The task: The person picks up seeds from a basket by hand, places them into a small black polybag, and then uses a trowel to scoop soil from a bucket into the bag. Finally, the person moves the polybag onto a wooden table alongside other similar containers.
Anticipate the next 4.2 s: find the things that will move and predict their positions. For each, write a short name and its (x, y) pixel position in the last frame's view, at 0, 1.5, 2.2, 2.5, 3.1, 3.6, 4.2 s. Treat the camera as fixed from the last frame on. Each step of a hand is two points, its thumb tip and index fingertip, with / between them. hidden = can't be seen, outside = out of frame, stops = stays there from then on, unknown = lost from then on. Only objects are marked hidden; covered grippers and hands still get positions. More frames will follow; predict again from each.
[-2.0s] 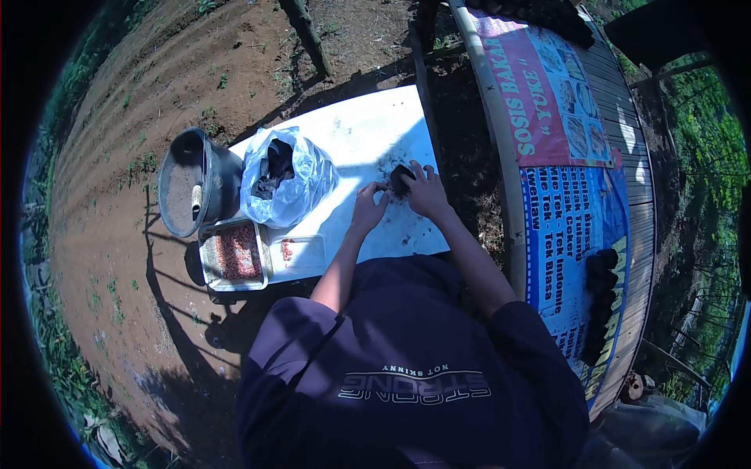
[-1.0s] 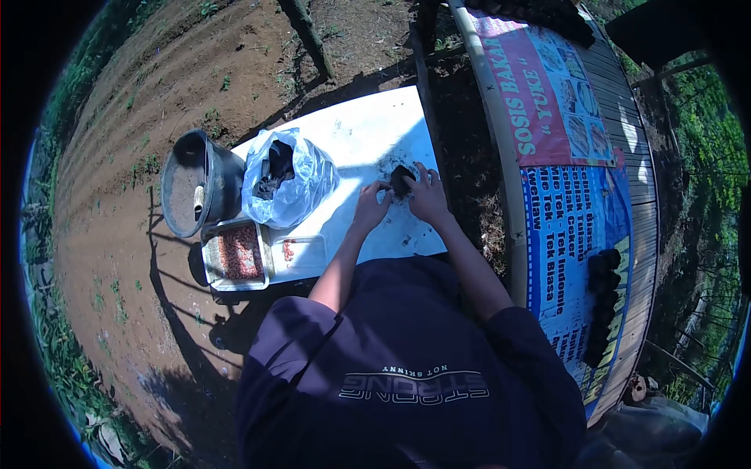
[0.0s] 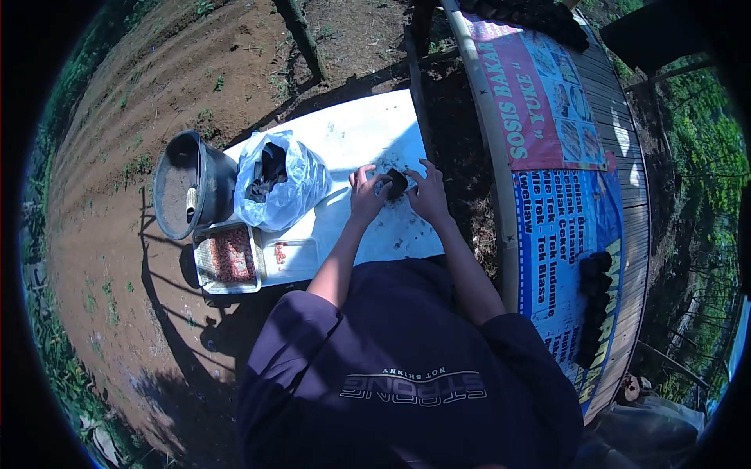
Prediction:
right hand: (414, 189)/(407, 171) (414, 198)/(405, 182) (409, 198)/(396, 179) (408, 200)/(396, 179) (408, 200)/(397, 183) stops

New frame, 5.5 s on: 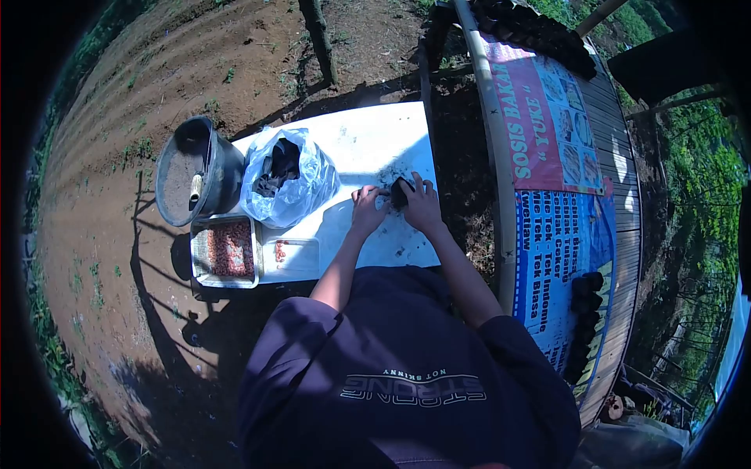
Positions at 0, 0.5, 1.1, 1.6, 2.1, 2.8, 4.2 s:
soil-filled black polybag: (400, 193) (401, 193) (402, 193) (402, 193) (402, 191) (404, 194) (504, 333)
left hand: (388, 205)/(384, 195) (387, 204)/(384, 194) (391, 199)/(384, 195) (392, 199)/(385, 195) (394, 198)/(386, 196) (392, 192)/(385, 193) (503, 323)/(500, 317)
right hand: (410, 205)/(404, 185) (412, 212)/(402, 194) (415, 212)/(404, 188) (415, 212)/(404, 190) (417, 192)/(423, 185) (417, 195)/(421, 190) (508, 343)/(510, 342)

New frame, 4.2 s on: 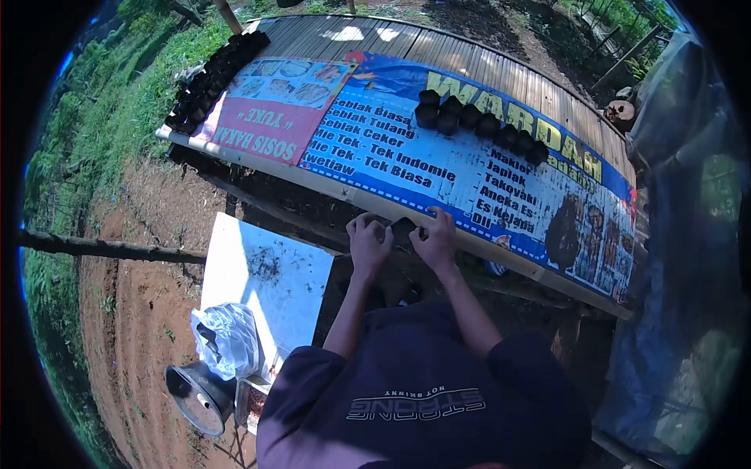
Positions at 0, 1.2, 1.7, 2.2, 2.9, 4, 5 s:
soil-filled black polybag: (402, 232) (469, 191) (466, 149) (467, 132) stops
left hand: (388, 231)/(381, 231) (461, 182)/(455, 182) (459, 141)/(453, 140) (458, 126)/(453, 125) (460, 127)/(455, 125) (457, 137)/(460, 117) (453, 135)/(451, 114)
right hand: (417, 231)/(421, 227) (481, 195)/(484, 198) (477, 154)/(478, 156) (476, 135)/(479, 137) (477, 135)/(480, 137) (468, 144)/(477, 137) (466, 145)/(481, 135)

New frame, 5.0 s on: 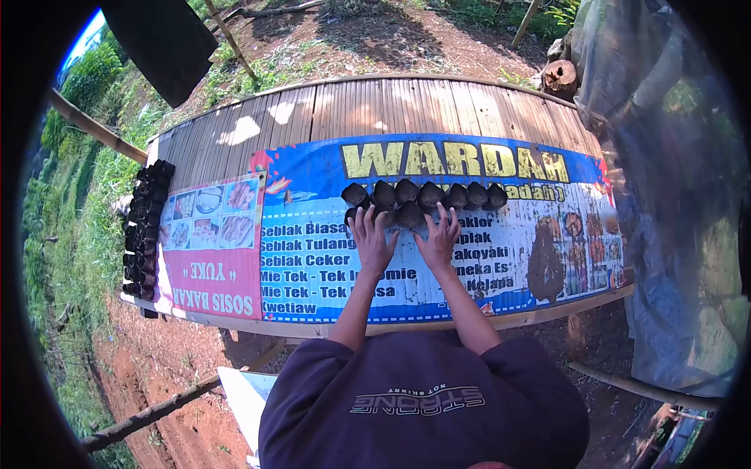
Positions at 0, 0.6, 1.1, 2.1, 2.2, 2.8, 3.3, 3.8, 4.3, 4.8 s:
left hand: (396, 233)/(385, 213) (390, 272)/(385, 262) (401, 312)/(396, 303) (347, 433)/(344, 429) (338, 447)/(335, 443) outside outside outside stops
right hand: (414, 234)/(426, 216) (413, 272)/(418, 256) (425, 311)/(428, 294) (364, 415)/(361, 412) (352, 431)/(348, 428) outside outside outside outside outside

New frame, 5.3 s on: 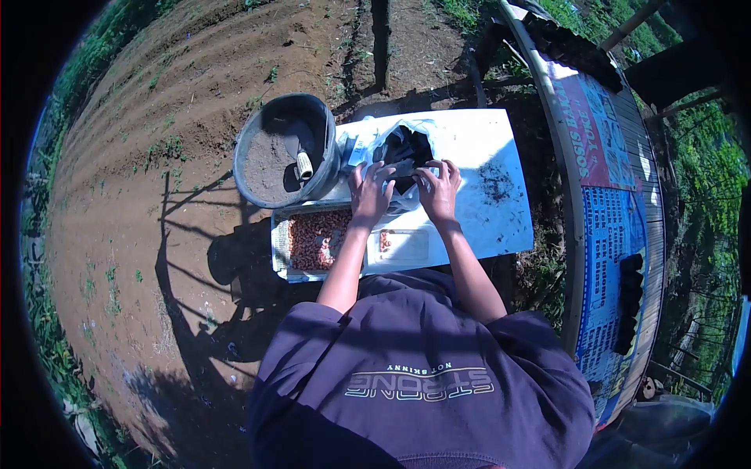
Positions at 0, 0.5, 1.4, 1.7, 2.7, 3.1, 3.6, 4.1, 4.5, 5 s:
left hand: (390, 184)/(391, 169) (394, 178)/(393, 171) (400, 182)/(391, 175) (401, 185)/(392, 175) (384, 177)/(377, 178) (389, 175)/(382, 175) (390, 180)/(381, 181) (402, 183)/(387, 172) (398, 186)/(395, 171) (395, 185)/(388, 164)

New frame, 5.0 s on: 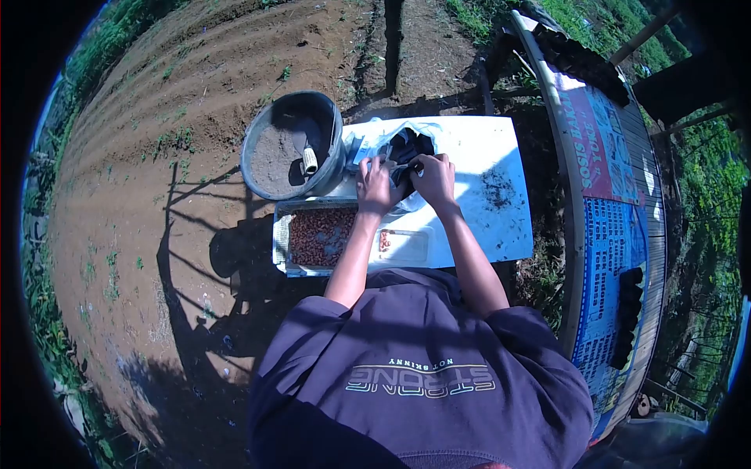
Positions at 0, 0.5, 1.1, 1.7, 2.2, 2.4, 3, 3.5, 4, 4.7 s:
empty black polybag: (401, 172) (398, 174) (398, 170) (400, 171) (399, 173) (400, 174) (398, 176) (394, 176) (393, 188) (396, 246)
left hand: (397, 184)/(391, 164) (383, 177)/(385, 167) (388, 175)/(380, 173) (388, 176)/(383, 177) (385, 182)/(380, 177) (385, 187)/(379, 177) (378, 187)/(377, 171) (380, 185)/(369, 172) (379, 193)/(371, 195) (380, 248)/(372, 254)
right hand: (416, 177)/(413, 163) (407, 173)/(407, 165) (406, 180)/(412, 161) (410, 175)/(415, 152) (419, 182)/(416, 159) (423, 181)/(420, 163) (414, 181)/(414, 171) (412, 182)/(411, 171) (405, 189)/(410, 182) (405, 250)/(412, 250)

